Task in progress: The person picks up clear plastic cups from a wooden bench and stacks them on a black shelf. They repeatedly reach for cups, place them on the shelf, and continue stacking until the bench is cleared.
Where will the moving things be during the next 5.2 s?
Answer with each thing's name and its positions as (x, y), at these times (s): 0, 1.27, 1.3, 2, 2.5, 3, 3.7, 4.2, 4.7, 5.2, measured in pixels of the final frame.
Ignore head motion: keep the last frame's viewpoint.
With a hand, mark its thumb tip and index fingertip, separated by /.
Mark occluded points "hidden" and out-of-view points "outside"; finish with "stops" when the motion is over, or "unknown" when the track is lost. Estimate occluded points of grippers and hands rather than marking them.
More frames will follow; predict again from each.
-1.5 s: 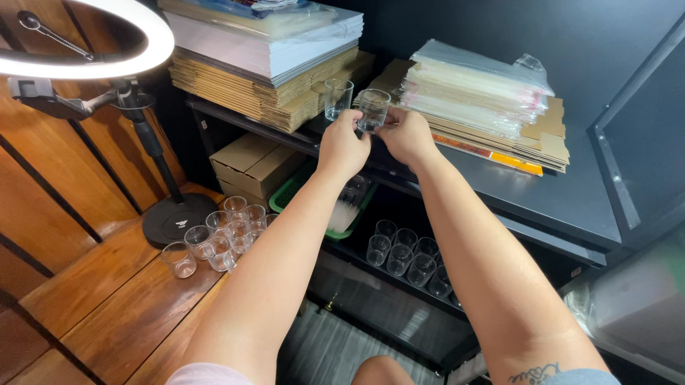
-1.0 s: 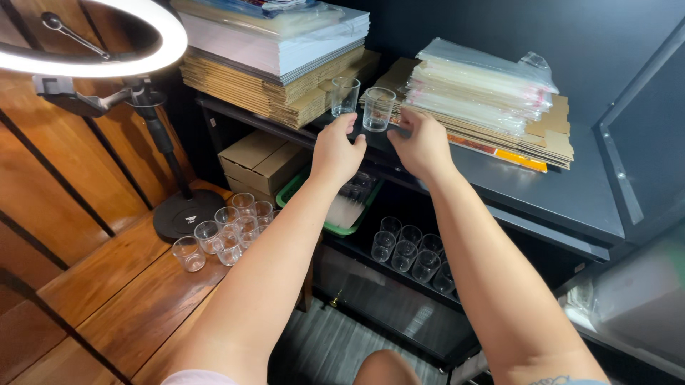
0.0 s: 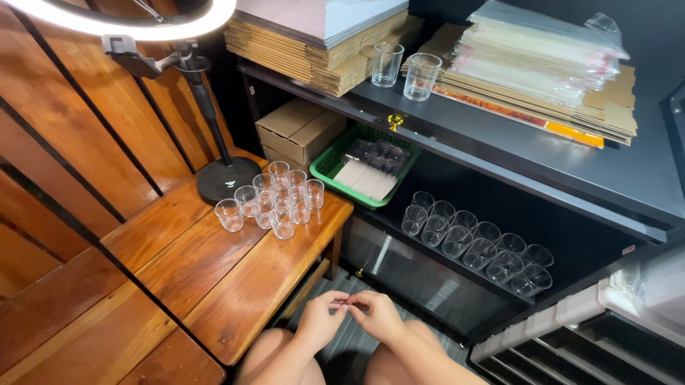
clear plastic cup: (283, 222) (283, 222) (283, 222) (283, 222) (283, 222) (283, 222) (283, 227) (312, 197) (422, 121) (453, 90)
left hand: (346, 306)/(348, 297) (346, 309)/(344, 305) (346, 309)/(343, 307) (346, 313)/(346, 314) (336, 300)/(336, 301) (276, 237)/(269, 230) (282, 242)/(270, 230) (311, 221)/(298, 198) (415, 150)/(406, 121) (446, 117)/(440, 92)
right hand: (348, 307)/(343, 304) (345, 310)/(345, 310) (345, 310)/(345, 310) (347, 314)/(350, 313) (339, 297)/(343, 299) (298, 240)/(301, 225) (287, 245)/(299, 221) (315, 213)/(329, 191) (422, 140)/(438, 117) (453, 106)/(466, 95)

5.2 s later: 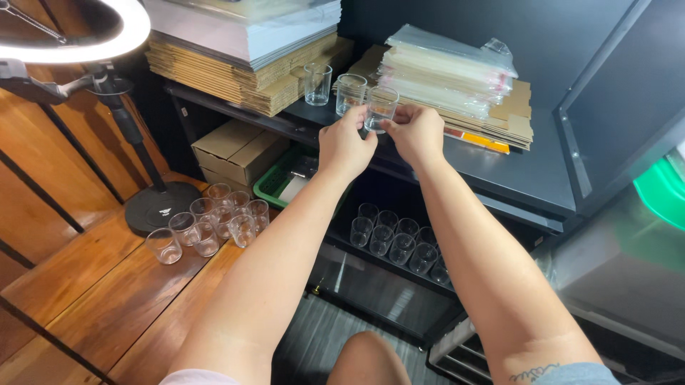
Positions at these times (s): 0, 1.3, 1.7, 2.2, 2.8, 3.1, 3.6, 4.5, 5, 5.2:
left hand: (375, 135)/(368, 111) (377, 135)/(363, 109) (362, 132)/(361, 120) (367, 133)/(362, 123) (326, 328)/(329, 319) (320, 366)/(320, 360) (319, 367)/(319, 361) (316, 366)/(317, 359) (299, 336)/(301, 329) (251, 301)/(251, 294)
right hand: (382, 124)/(393, 113) (386, 121)/(402, 108) (391, 130)/(400, 118) (390, 132)/(398, 119) (347, 314)/(355, 320) (354, 317)/(365, 333) (353, 332)/(370, 339) (359, 330)/(354, 330) (327, 322)/(324, 320) (284, 298)/(284, 294)

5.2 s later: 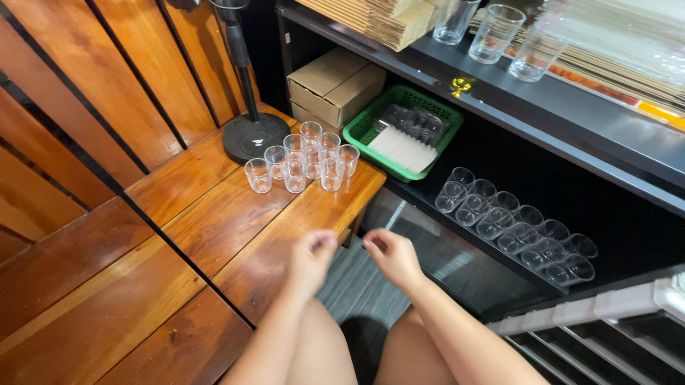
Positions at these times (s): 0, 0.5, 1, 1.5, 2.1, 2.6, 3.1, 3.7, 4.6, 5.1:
clear plastic cup: (294, 176) (294, 176) (292, 175) (304, 180) (423, 136) (578, 78) (574, 67) (583, 65) (580, 72) (580, 72)
left hand: (335, 240)/(335, 234) (289, 191)/(278, 180) (293, 189)/(277, 174) (307, 199)/(289, 180) (419, 173)/(407, 136) (558, 110)/(555, 73) (569, 95)/(561, 64) (577, 97)/(566, 61) (501, 185)/(511, 148) (378, 283)/(381, 271)
right hand: (365, 244)/(365, 240) (296, 203)/(308, 180) (293, 197)/(309, 171) (310, 199)/(321, 175) (420, 156)/(443, 128) (568, 98)/(599, 79) (564, 83)/(588, 69) (570, 84)/(597, 67) (513, 175)/(522, 158) (382, 276)/(377, 270)

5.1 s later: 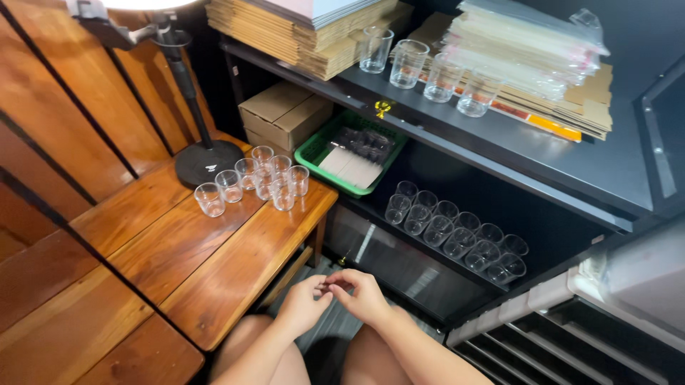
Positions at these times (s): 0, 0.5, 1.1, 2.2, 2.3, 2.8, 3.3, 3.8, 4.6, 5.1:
clear plastic cup: (210, 200) (210, 200) (210, 200) (210, 200) (210, 200) (210, 200) (206, 198) (210, 205) (331, 181) (487, 127)
left hand: (330, 294)/(334, 283) (329, 297)/(330, 294) (328, 301)/(327, 299) (322, 290)/(323, 286) (312, 279)/(313, 276) (218, 227)/(219, 223) (211, 209)/(195, 188) (217, 215)/(197, 198) (327, 204)/(313, 172) (472, 159)/(466, 127)
right hand: (331, 286)/(327, 281) (328, 306)/(328, 296) (329, 307)/(327, 298) (324, 292)/(322, 290) (313, 280)/(313, 280) (248, 228)/(249, 222) (202, 221)/(222, 196) (219, 225)/(227, 198) (332, 202)/(349, 177) (478, 148)/(506, 125)

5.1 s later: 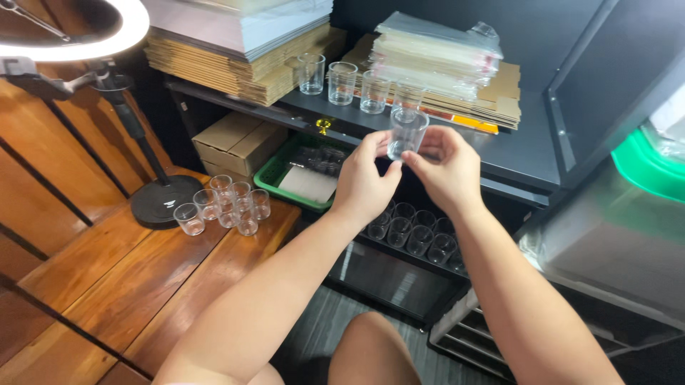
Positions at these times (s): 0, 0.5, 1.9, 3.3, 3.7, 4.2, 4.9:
clear plastic cup: (407, 134) (438, 110) (444, 111) stops
left hand: (399, 164)/(389, 135) (431, 134)/(427, 108) (409, 184)/(403, 160) (306, 313)/(308, 314) stops
right hand: (403, 153)/(424, 130) (437, 128)/(454, 111) (412, 177)/(418, 166) (304, 314)/(309, 318) stops

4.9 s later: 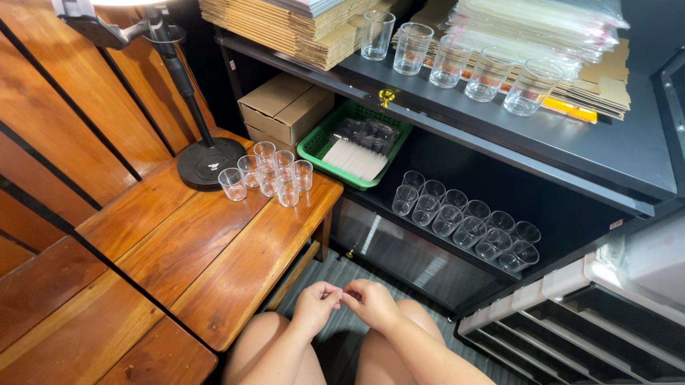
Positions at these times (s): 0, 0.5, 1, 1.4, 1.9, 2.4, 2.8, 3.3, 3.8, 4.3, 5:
clear plastic cup: (288, 190) (288, 190) (288, 190) (288, 190) (286, 190) (298, 171) (351, 78) (381, 42) (375, 49) stops
left hand: (339, 292)/(342, 296) (340, 293)/(341, 298) (313, 242)/(315, 245) (283, 202)/(270, 190) (289, 200)/(275, 190) (302, 182)/(284, 166) (352, 100)/(334, 75) (384, 64)/(366, 46) (380, 68)/(367, 53) (376, 74)/(364, 55) (342, 259)/(340, 242)
right hand: (341, 296)/(344, 298) (341, 296)/(345, 299) (316, 245)/(319, 241) (295, 206)/(306, 192) (287, 208)/(299, 188) (303, 183)/(314, 167) (352, 96)/(369, 78) (386, 57)/(404, 43) (383, 65)/(394, 60) (389, 66)/(397, 60) (349, 250)/(348, 246)

